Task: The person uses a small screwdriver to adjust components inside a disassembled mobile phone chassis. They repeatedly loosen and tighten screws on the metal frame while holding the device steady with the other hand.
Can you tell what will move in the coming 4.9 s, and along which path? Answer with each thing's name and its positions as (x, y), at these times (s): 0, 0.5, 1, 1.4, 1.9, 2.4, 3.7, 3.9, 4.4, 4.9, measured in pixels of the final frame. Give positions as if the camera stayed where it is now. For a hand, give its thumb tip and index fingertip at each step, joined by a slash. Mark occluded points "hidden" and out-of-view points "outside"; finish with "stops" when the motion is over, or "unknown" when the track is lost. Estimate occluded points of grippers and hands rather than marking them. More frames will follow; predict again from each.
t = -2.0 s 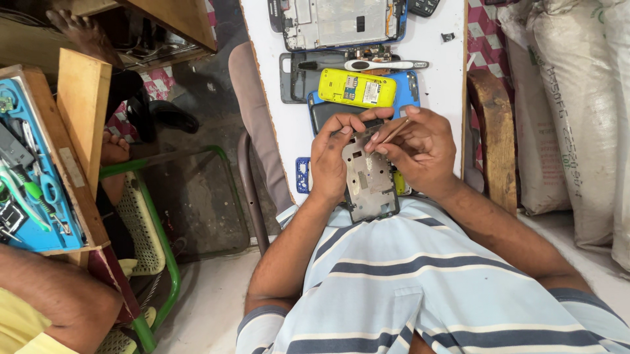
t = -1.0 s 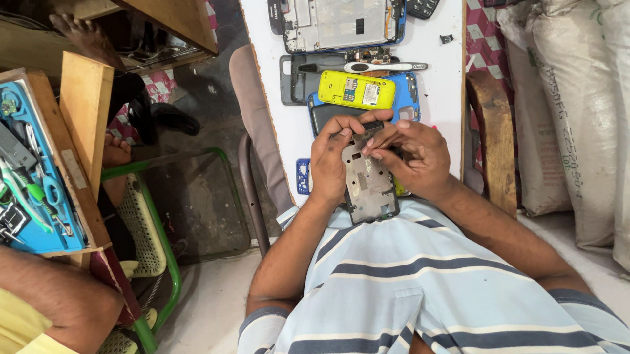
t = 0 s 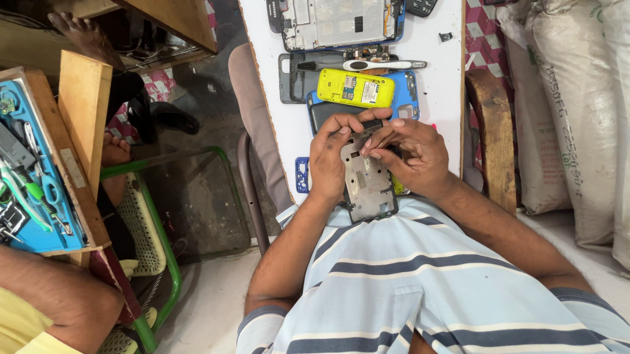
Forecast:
right hand: (375, 155)/(391, 122) (377, 151)/(397, 119) (379, 150)/(400, 112) (375, 153)/(391, 117) (375, 152)/(392, 120) (381, 150)/(402, 112) (376, 155)/(390, 122) (380, 152)/(396, 118) (376, 154)/(391, 123) (381, 150)/(403, 109)

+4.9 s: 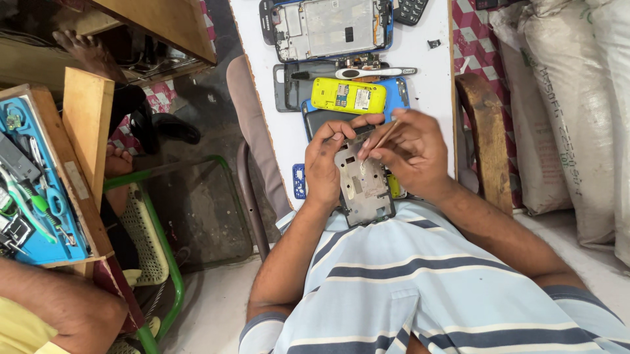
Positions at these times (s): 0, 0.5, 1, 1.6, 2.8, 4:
phone chassis with grey metal plate: (364, 179) (361, 175) (372, 174) (372, 170) (376, 169) (366, 166)
small copper-colored screwdriver: (383, 140) (458, 92) (445, 79) (427, 84) stops
left hand: (339, 134)/(352, 137) (339, 132)/(350, 137) (345, 132)/(355, 136) (346, 127)/(357, 135) (350, 124)/(359, 131) (350, 110)/(358, 113)
right hand: (375, 153)/(394, 112) (441, 103)/(485, 64) (427, 105)/(441, 71) (452, 184)/(446, 172) (444, 195)/(449, 189) (451, 186)/(462, 176)

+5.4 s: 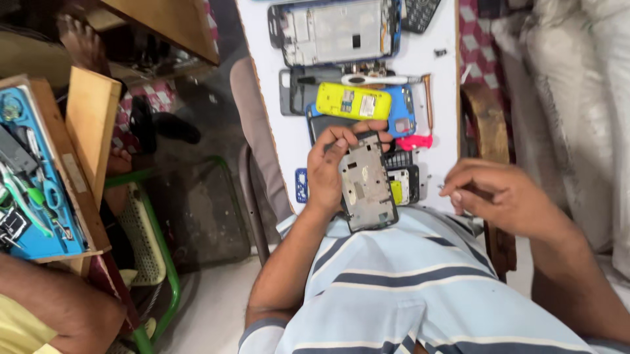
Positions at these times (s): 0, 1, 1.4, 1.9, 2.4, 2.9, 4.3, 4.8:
phone chassis with grey metal plate: (366, 182) (383, 198) (385, 195) (387, 197) (388, 198) stops
tiny thin metal bit: (442, 186) (391, 183) (391, 191) stops
left hand: (345, 138)/(354, 144) (369, 156)/(379, 165) (374, 155)/(384, 164) (377, 157)/(386, 166) (376, 157)/(385, 166) (380, 162)/(388, 167) stops
right hand: (455, 197)/(444, 191) (411, 197)/(397, 182) (416, 202)/(398, 190) (414, 199)/(397, 187) (414, 201)/(398, 190) (415, 203)/(400, 192) (413, 197)/(400, 190) (412, 196)/(401, 189)

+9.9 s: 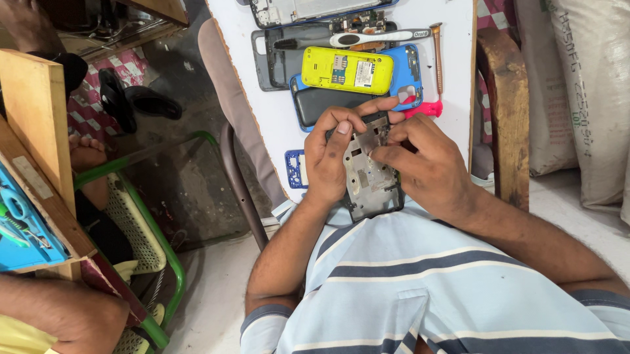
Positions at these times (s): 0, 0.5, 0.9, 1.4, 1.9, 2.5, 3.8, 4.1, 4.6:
right hand: (399, 159)/(377, 153) (403, 150)/(382, 148) (397, 155)/(380, 151) (390, 156)/(373, 149) (397, 160)/(376, 153) (407, 147)/(385, 146) (393, 156)/(380, 150) (393, 159)/(375, 151) (392, 153)/(381, 146)

